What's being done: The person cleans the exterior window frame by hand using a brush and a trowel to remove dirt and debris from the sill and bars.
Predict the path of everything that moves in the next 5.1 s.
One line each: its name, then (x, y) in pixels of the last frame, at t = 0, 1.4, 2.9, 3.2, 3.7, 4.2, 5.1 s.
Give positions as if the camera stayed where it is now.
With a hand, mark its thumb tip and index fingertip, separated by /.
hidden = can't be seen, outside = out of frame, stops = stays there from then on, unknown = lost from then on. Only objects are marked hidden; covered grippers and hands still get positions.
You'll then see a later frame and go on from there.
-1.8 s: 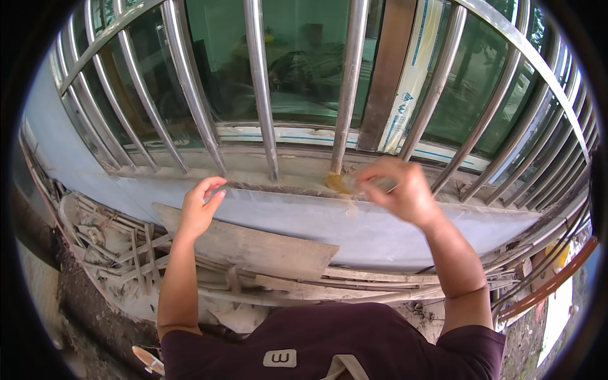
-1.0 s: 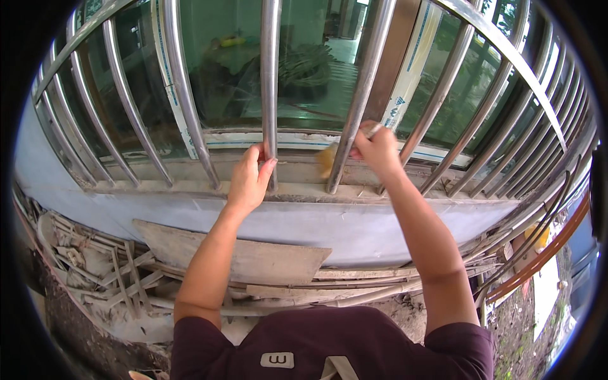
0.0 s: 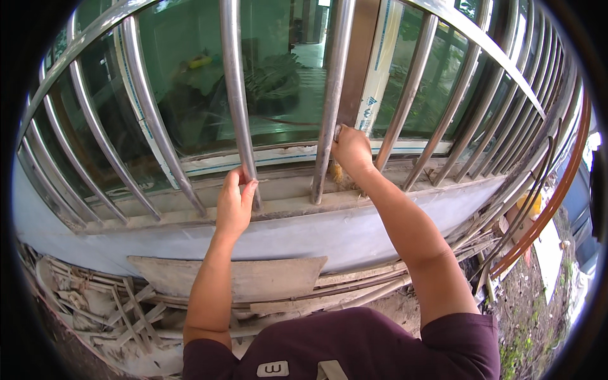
paintbrush with yellow bristles: (336, 161) (334, 157) (366, 173) (402, 170) (452, 196) (457, 219) (480, 158)
small thin nail: (262, 180) hidden hidden hidden (342, 198) hidden hidden
left hand: (254, 182)/(247, 170) (253, 183)/(246, 171) (238, 186)/(226, 175) (345, 219)/(339, 204) (334, 202)/(334, 202) (361, 251)/(361, 248) (428, 200)/(426, 198)
right hand: (326, 136)/(336, 139) (324, 148)/(330, 156) (358, 155)/(367, 147) (399, 157)/(408, 148) (456, 188)/(460, 186) (458, 212)/(461, 211) (482, 150)/(482, 150)

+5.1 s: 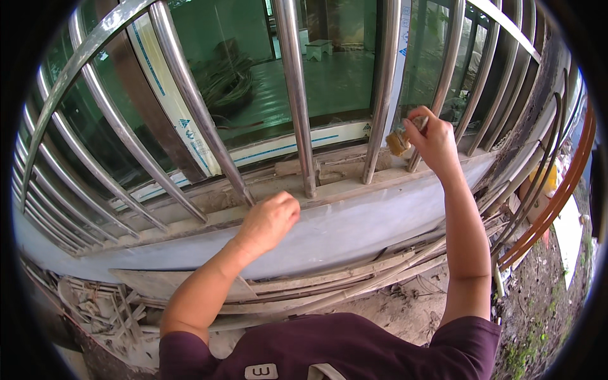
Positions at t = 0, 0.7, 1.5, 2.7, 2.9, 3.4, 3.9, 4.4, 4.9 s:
paintbrush with yellow bristles: (406, 136) (387, 149) hidden (359, 127) (345, 135) (323, 142) hidden hidden hidden
pointed trowel with wooden handle: (316, 170) (316, 170) (316, 170) (246, 166) (243, 161) (241, 160) (211, 152) (197, 162) (195, 162)
left hand: (297, 217)/(291, 214) (316, 235)/(318, 232) (272, 161)/(273, 149) (210, 140)/(215, 143) (210, 134)/(212, 138) (212, 127)/(213, 131) (201, 120)/(196, 114) (212, 130)/(202, 124) (216, 129)/(202, 124)
right hand: (406, 121)/(412, 120) (397, 121)/(403, 119) (389, 124)/(397, 123) (367, 119)/(371, 118) (349, 127)/(354, 125) (329, 125)/(331, 128) (388, 116)/(390, 114) (383, 143)/(388, 139) (380, 134)/(392, 130)

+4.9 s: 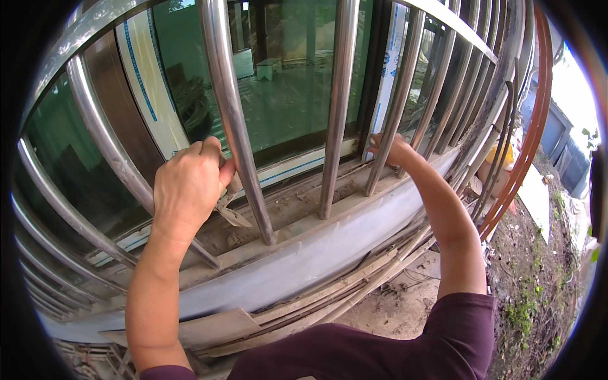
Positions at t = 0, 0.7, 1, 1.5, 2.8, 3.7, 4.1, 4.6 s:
paintbrush with yellow bristles: hidden (343, 173) (336, 190) stops
pointed trowel with wooden handle: (226, 203) (235, 203) (235, 204) (235, 202) (239, 202) (236, 203) (233, 203) (230, 202)
right hand: (365, 148)/(375, 144) (351, 144)/(346, 153) (371, 158)/(369, 154) (372, 161)/(371, 159) (370, 162)/(368, 161) (360, 168)/(359, 168) (356, 166)/(356, 167) (364, 166)/(365, 164)

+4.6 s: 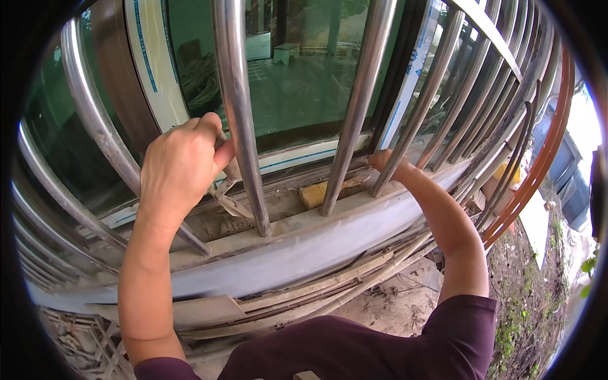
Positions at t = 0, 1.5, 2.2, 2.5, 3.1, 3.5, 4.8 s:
paintbrush with yellow bristles: (340, 187) (340, 187) (316, 195) (317, 185) (381, 166) (343, 164) hidden
pointed trowel with wooden handle: (225, 188) (222, 189) (219, 192) (220, 201) (224, 214) (222, 210) (216, 207)
left hand: (230, 142)/(208, 137) (223, 142)/(204, 138) (227, 137)/(209, 134) (236, 137)/(214, 134) (252, 135)/(226, 132) (251, 137)/(224, 130) (239, 137)/(211, 137)
right hand: (374, 164)/(375, 162) (363, 159)/(357, 156) (335, 193)/(328, 183) (338, 184)/(330, 169) (387, 150)/(386, 139) (358, 161)/(357, 154) (374, 151)/(372, 146)

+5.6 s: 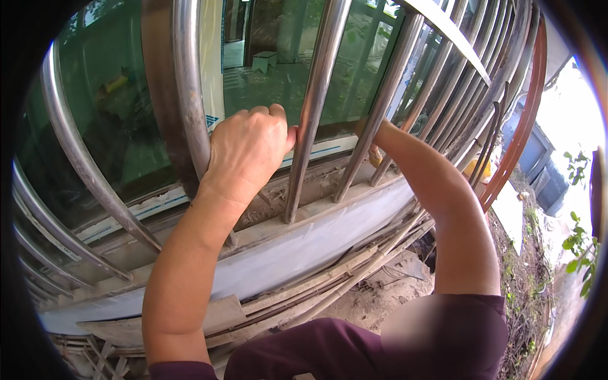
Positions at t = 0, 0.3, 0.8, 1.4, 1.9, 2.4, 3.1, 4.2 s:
paintbrush with yellow bristles: (375, 152) (360, 171) (376, 159) (363, 167) (357, 171) (421, 165) (401, 175) (376, 143)
pointed trowel with wooden handle: (263, 196) (265, 197) (267, 197) (265, 194) (263, 190) (265, 177) (269, 177) (271, 173)
left hand: (290, 131)/(267, 127) (290, 131)/(267, 127) (291, 132)/(268, 126) (287, 133)/(266, 129) (288, 133)/(263, 129) (282, 131)/(261, 127) (272, 131)/(256, 122) (276, 129)/(258, 124)
right hand: (363, 150)/(361, 143) (359, 160)/(354, 153) (363, 147)/(362, 142) (360, 160)/(362, 151) (359, 166)/(356, 155) (445, 159)/(440, 156) (401, 173)/(401, 173) (374, 146)/(375, 142)

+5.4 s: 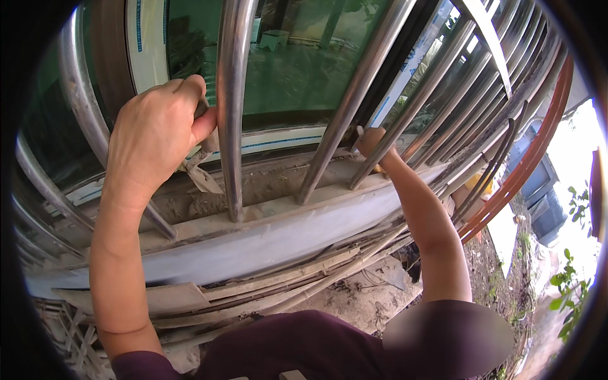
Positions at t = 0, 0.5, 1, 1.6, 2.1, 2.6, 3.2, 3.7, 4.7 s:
paintbrush with yellow bristles: (366, 150) (372, 134) (370, 139) (366, 147) (374, 163) (385, 161) (405, 186) (422, 168) (410, 195)
pointed trowel with wooden handle: (195, 165) (195, 167) (191, 168) (196, 168) (199, 168) (200, 167) (200, 173) (200, 165) (162, 215)
left hand: (208, 110)/(187, 104) (200, 112)/(191, 102) (206, 111)/(183, 106) (209, 112)/(186, 105) (212, 109)/(188, 104) (207, 109)/(186, 103) (209, 112)/(189, 105) (201, 108)/(187, 100) (118, 163)/(101, 164)
right hand: (357, 137)/(367, 138) (368, 127)/(373, 129) (372, 139)/(371, 138) (369, 139)/(373, 144) (369, 149)/(372, 145) (394, 138)/(388, 147) (417, 171)/(412, 175) (437, 160)/(432, 166) (428, 181)/(423, 190)

